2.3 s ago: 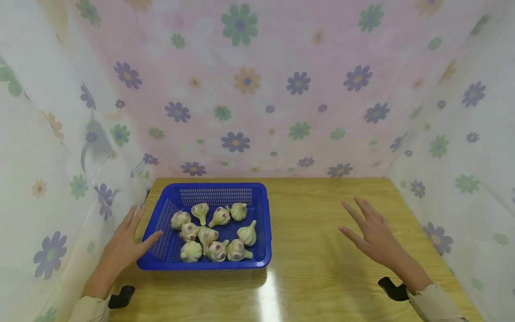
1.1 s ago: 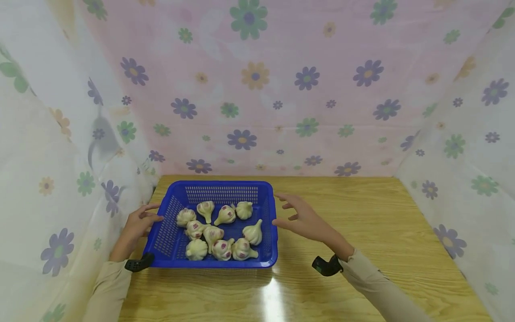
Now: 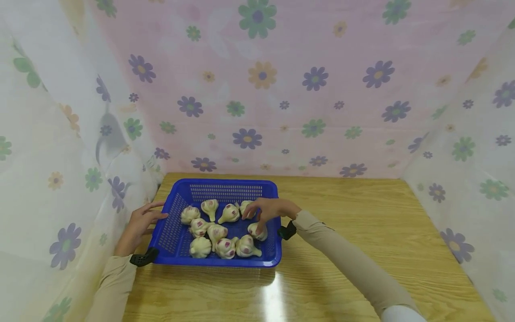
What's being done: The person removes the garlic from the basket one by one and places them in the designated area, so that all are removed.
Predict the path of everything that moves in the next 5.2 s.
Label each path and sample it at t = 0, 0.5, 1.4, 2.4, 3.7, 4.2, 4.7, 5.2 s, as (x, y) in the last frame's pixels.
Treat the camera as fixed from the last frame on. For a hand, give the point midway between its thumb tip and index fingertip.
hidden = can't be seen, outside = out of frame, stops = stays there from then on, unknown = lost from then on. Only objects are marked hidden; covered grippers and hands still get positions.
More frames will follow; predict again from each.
garlic bulb: (257, 231) (258, 230) (258, 243) (262, 218) (294, 194) (297, 195) (298, 200) (298, 205)
right hand: (254, 228) (255, 231) (257, 243) (259, 212) (297, 189) (301, 190) (303, 193) (304, 198)

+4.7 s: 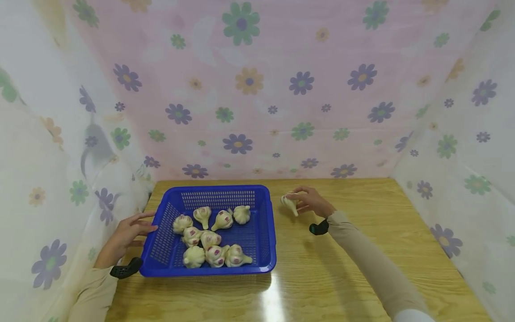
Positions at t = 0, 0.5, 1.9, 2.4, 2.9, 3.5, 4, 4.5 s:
right hand: (295, 196) (296, 201) (298, 203) (302, 201) (296, 193) (274, 190) (257, 192) (242, 199)

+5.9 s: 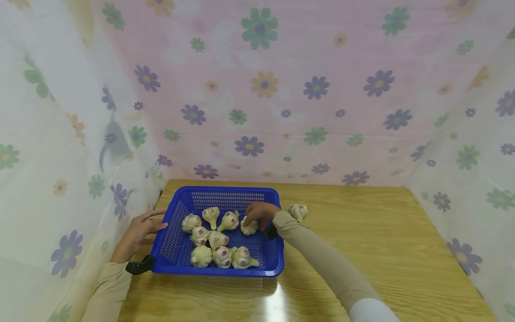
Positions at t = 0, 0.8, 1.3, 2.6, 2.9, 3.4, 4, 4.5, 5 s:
garlic bulb: (249, 225) (247, 222) (244, 217) (263, 204) (269, 201) (283, 200) (296, 198) (308, 198) (318, 199)
right hand: (248, 222) (248, 221) (245, 216) (264, 202) (272, 198) (286, 198) (300, 196) (312, 196) (322, 196)

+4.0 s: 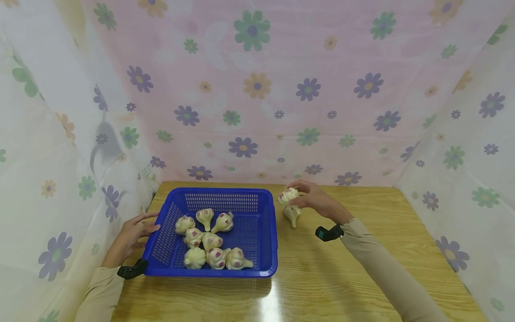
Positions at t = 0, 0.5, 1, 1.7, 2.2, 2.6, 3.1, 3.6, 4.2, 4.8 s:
garlic bulb: (289, 198) (300, 197) (310, 198) (317, 205) (318, 209) (318, 211) stops
right hand: (293, 196) (305, 196) (315, 196) (321, 204) (322, 208) (322, 209) (322, 209) (324, 202) (310, 198) (284, 205)

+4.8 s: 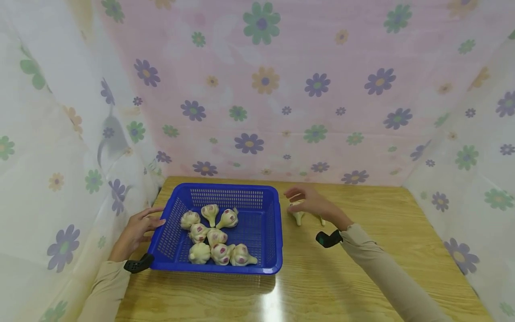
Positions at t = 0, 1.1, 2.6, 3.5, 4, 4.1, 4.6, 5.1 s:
garlic bulb: (241, 255) (241, 255) (240, 255) (247, 241) (253, 235) (255, 234) (260, 230) (272, 224)
right hand: (290, 203) (251, 233) (240, 257) (247, 240) (255, 234) (257, 233) (263, 228) (276, 224)

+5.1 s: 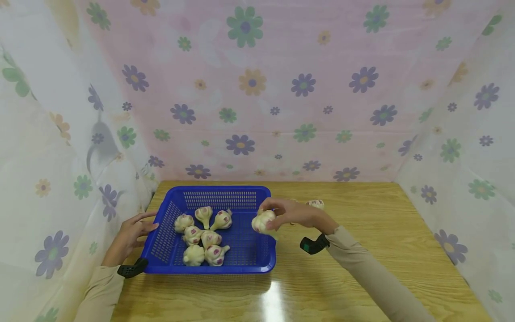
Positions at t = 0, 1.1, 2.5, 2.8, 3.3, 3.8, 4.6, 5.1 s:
garlic bulb: (264, 223) (302, 213) (331, 200) (335, 200) (338, 200) (340, 201) (340, 204) (339, 208)
right hand: (268, 222) (307, 211) (337, 194) (342, 193) (345, 193) (347, 194) (345, 199) (343, 202)

